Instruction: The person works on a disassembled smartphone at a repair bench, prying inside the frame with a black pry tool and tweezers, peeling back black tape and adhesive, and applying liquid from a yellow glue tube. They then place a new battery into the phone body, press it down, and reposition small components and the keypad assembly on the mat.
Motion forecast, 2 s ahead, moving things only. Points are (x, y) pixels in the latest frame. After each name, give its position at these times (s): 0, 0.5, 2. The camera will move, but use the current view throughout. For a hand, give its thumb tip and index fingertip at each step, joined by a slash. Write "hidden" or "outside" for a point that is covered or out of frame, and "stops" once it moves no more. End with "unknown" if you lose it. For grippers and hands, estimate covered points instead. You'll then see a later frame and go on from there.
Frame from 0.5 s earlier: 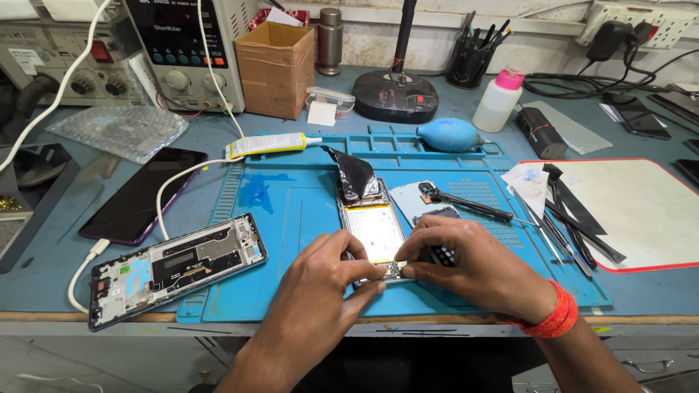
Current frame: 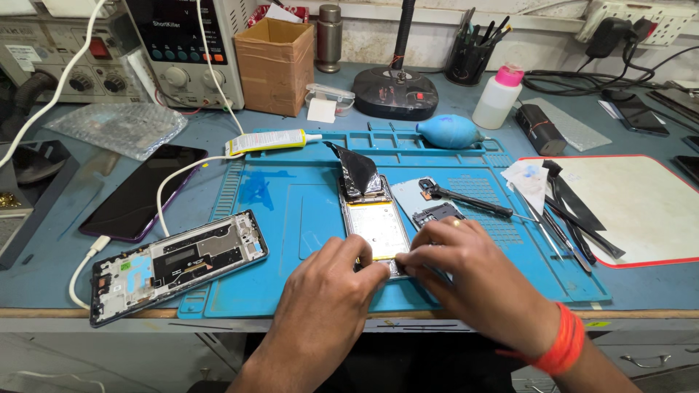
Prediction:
left hand: (371, 286)/(383, 275) (366, 287)/(393, 269) (446, 256)/(439, 207)
right hand: (416, 281)/(402, 265) (438, 312)/(402, 272) (477, 202)/(480, 193)

